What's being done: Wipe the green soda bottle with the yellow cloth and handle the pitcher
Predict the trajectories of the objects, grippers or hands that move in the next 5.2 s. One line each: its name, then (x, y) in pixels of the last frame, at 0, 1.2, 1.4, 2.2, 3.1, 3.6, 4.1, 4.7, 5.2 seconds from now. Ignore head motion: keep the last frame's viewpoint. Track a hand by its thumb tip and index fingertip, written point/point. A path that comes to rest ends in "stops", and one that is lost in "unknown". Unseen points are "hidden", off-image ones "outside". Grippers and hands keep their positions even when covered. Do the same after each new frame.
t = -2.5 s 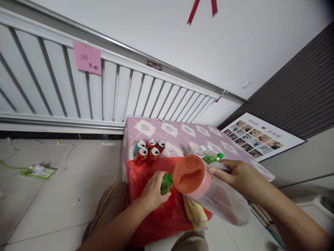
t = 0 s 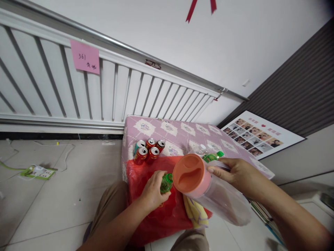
clear pitcher with orange lid: (209, 189) (205, 190) (204, 190) (189, 159) (181, 160) stops
green soda bottle: (165, 185) (165, 185) (165, 184) (163, 186) (159, 186) (158, 186) (161, 185) (163, 184) (164, 184)
green bottle cap: hidden hidden hidden hidden hidden (203, 199) (207, 196) (212, 191) (178, 177)
left hand: (167, 192)/(167, 173) (167, 192)/(167, 173) (166, 192)/(166, 173) (163, 191)/(162, 173) (161, 188)/(158, 173) (161, 188)/(157, 173) (163, 189)/(160, 172) (165, 190)/(164, 173) (165, 190)/(166, 173)

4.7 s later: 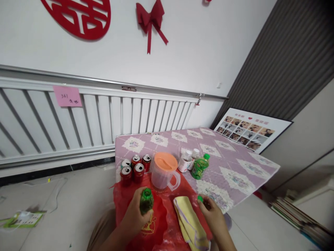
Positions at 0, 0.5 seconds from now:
green bottle cap: (200, 199) (152, 190)
right hand: (196, 200)/(195, 198) (153, 196)/(149, 183)

